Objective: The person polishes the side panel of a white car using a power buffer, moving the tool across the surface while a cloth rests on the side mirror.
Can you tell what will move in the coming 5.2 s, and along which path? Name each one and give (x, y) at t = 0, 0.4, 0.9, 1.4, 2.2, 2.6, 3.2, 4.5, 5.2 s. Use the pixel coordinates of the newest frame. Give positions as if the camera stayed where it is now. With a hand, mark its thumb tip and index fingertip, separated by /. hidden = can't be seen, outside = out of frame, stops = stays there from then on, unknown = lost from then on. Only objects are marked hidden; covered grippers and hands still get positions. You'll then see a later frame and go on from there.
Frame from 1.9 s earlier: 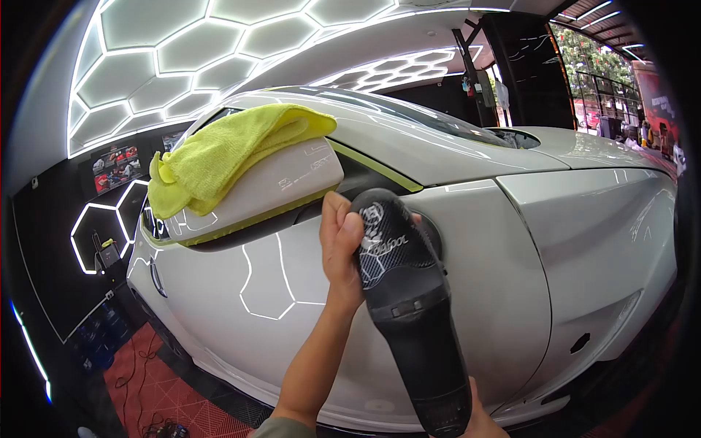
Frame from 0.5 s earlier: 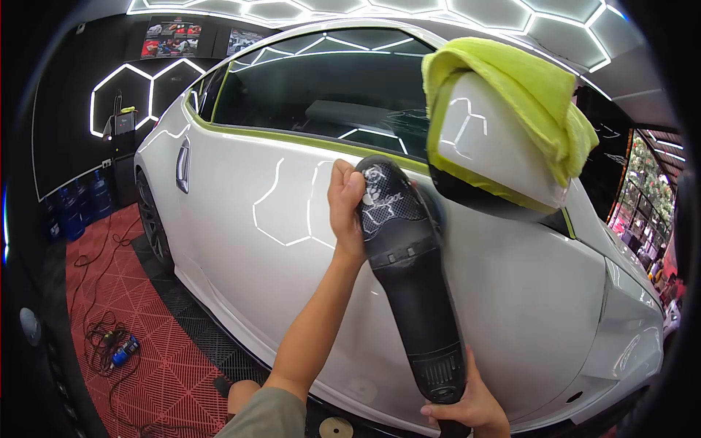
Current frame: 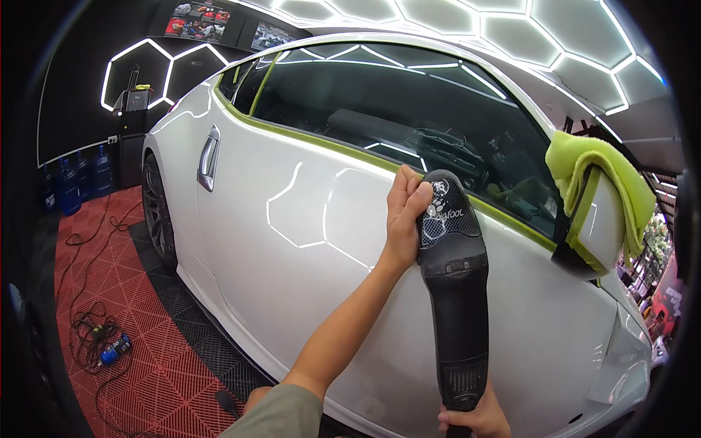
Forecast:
black power buffer: (455, 285) (386, 241) (312, 214) (323, 271) (455, 322) (508, 345) (575, 370) (530, 404) (383, 327)
left hand: (424, 181)/(415, 190) (345, 141)/(350, 152) (273, 127)/(291, 131) (275, 187)/(295, 168) (437, 242)/(456, 217) (500, 279)/(514, 246) (594, 322)/(596, 297) (574, 373)/(575, 330) (386, 271)/(385, 224)
right hand: (438, 414)/(463, 359) (383, 377)/(415, 320) (318, 332)/(351, 278) (331, 393)/(361, 336) outside/(452, 389) outside/(494, 398) outside/(549, 415) outside (360, 427)/(393, 386)

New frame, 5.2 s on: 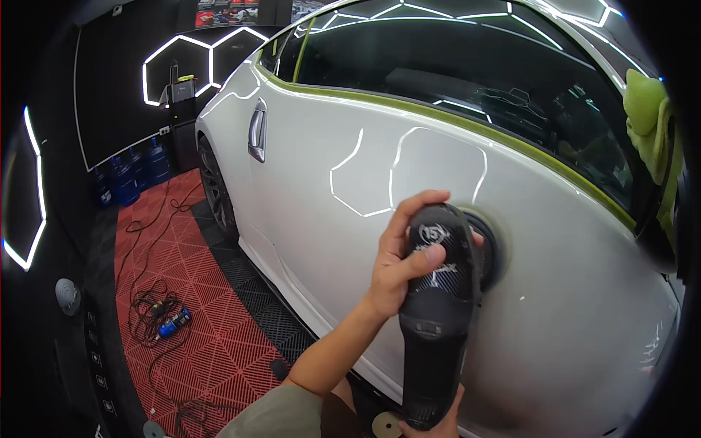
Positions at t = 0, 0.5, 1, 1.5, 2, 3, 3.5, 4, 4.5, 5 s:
black power buffer: (438, 312) (314, 241) (366, 298) (525, 400) (596, 434) (522, 406) (360, 293) (291, 246) (310, 290) (413, 378)
left hand: (441, 247)/(442, 185) (277, 168)/(288, 142) (329, 237)/(340, 192) (585, 385)/(585, 320) unknown
right hand: (400, 418)/(443, 376) (315, 342)/(356, 300) (359, 391)/(400, 353) outside/(496, 424) outside outside/(467, 436) (357, 396)/(401, 360) (297, 332)/(329, 303) (323, 370)/(352, 340) outside/(424, 408)

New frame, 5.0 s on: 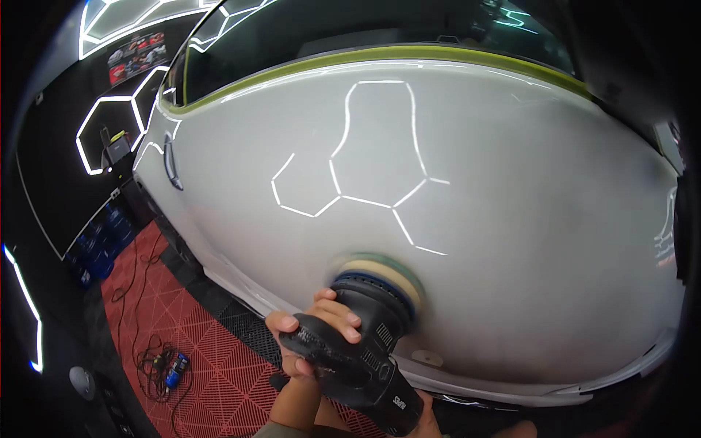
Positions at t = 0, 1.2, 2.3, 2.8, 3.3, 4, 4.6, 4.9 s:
black power buffer: (361, 367) (613, 394) (478, 386) (311, 327) (217, 268) (312, 314) (558, 388) (607, 387)
right hand: (382, 430)/(411, 388) outside/(562, 404) outside/(482, 395) (348, 405)/(370, 366) (267, 352)/(287, 309) (357, 428)/(384, 371) outside/(542, 403) outside/(578, 404)

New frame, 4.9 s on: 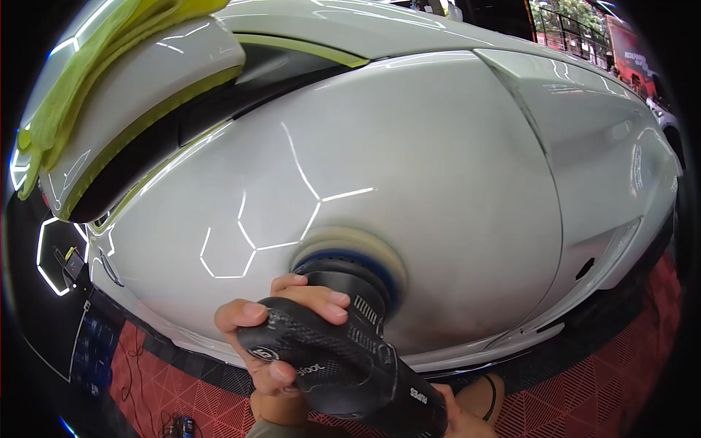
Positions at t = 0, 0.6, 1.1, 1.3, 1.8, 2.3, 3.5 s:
black power buffer: (356, 372) (538, 340) (538, 297) (437, 313) (208, 312) (135, 306) (154, 298)
left hand: (284, 378)/(249, 298) (574, 323)/(585, 251) (532, 270)/(526, 151) (300, 298)/(296, 179) (118, 292)/(115, 252) (96, 288)/(94, 266) (100, 272)/(101, 239)
right hand: outside/(424, 383) (488, 427)/(501, 370) (449, 435)/(465, 380) (420, 433)/(437, 380) (292, 421)/(315, 375) (187, 379)/(195, 338) (225, 399)/(236, 343)

